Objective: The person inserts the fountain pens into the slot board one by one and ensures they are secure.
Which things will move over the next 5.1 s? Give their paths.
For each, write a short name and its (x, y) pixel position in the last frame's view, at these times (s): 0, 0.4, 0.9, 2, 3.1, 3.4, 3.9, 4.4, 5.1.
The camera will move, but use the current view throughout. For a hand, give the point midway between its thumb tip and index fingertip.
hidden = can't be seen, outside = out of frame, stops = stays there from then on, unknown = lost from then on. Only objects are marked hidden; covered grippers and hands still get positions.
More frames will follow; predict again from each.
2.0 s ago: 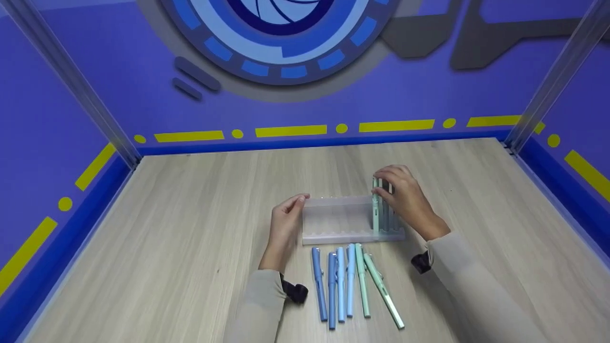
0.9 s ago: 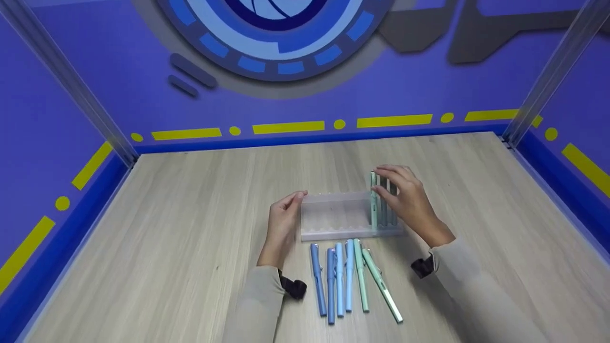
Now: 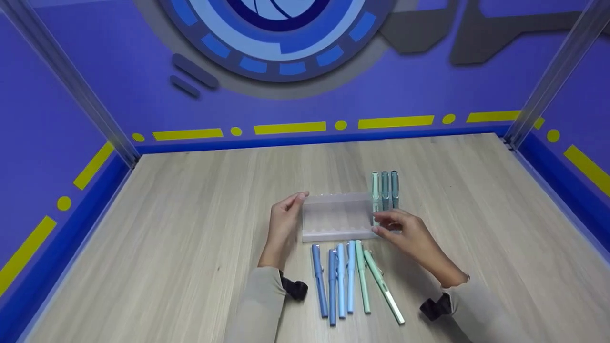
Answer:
mint green fountain pen: (384, 286) (384, 286) (384, 286) (382, 288) (381, 288) (382, 286) (382, 287) (382, 283) (380, 272)
right hand: (377, 226) (376, 243) (375, 256) (372, 260) (366, 260) (366, 260) (368, 261) (367, 256) (366, 245)

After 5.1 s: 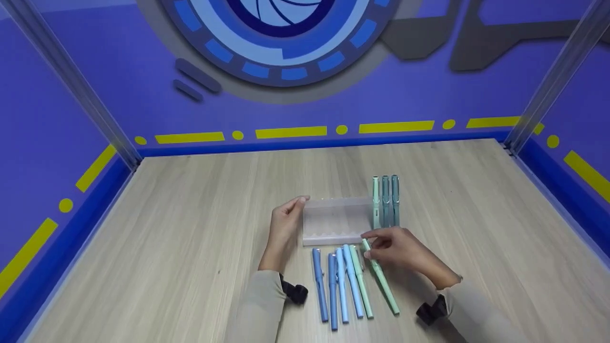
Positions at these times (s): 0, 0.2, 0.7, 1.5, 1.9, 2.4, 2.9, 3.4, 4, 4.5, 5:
mint green fountain pen: (380, 276) (379, 272) (376, 259) (370, 227) (370, 215) (372, 208) stops
right hand: (367, 249) (366, 244) (366, 232) (367, 204) (372, 195) (376, 189) (376, 189) (374, 191) (372, 193) stops

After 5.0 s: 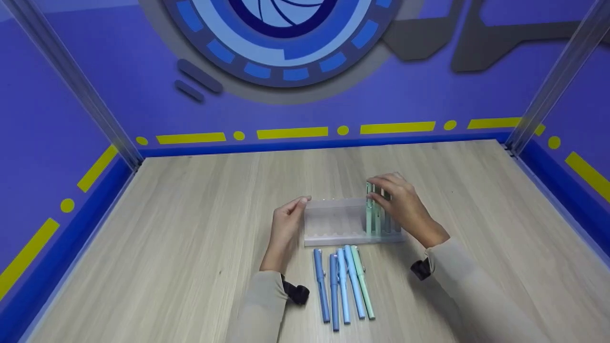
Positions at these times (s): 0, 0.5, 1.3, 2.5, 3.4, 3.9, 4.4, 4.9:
right hand: (369, 192) (368, 191) (367, 189) (369, 212) (362, 252) (360, 259) stops

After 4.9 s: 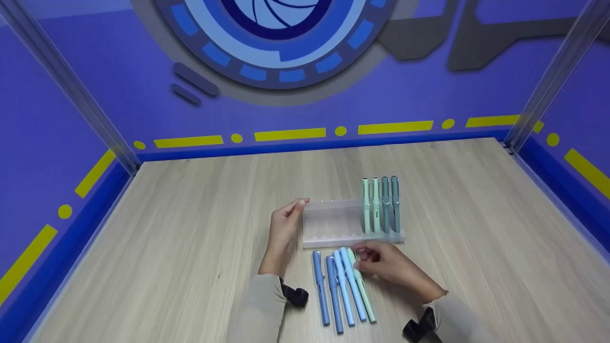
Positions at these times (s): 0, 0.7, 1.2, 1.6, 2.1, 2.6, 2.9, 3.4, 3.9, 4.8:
mint green fountain pen: (361, 285) (364, 287) (364, 288) (363, 290) (361, 291) (360, 291) (365, 292) (368, 293) (373, 290) (368, 269)
right hand: (356, 260) (359, 260) (358, 261) (357, 264) (354, 263) (356, 263) (358, 264) (359, 265) (360, 262) (359, 242)

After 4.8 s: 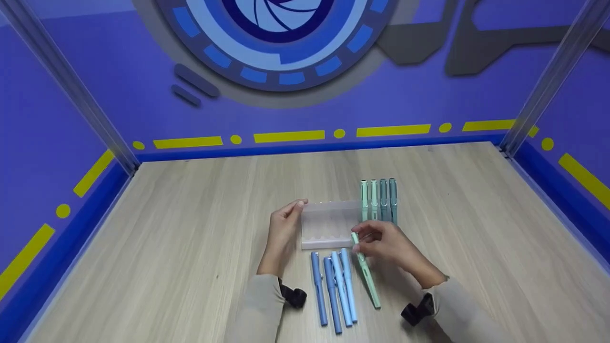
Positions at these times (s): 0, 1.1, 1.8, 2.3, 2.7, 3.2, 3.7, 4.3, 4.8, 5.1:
mint green fountain pen: (366, 270) (361, 215) (359, 210) stops
right hand: (357, 243) (364, 195) (363, 193) (360, 195) (358, 197) (357, 197) (356, 195) stops

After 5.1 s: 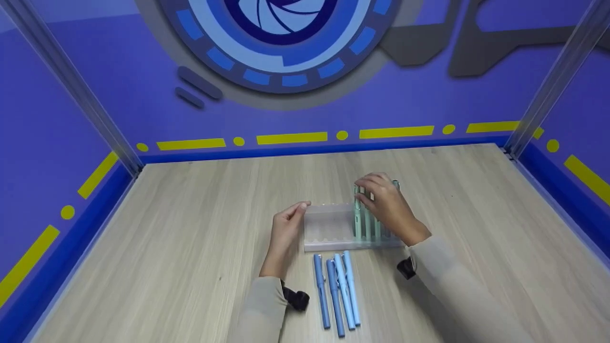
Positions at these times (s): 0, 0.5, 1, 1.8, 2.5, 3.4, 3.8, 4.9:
light blue fountain pen: (352, 288) (352, 288) (352, 288) (352, 288) (352, 291) (359, 293) (361, 291) (358, 272)
right hand: (358, 193) (357, 199) (351, 227) (349, 260) (346, 265) (350, 267) (352, 266) (352, 245)

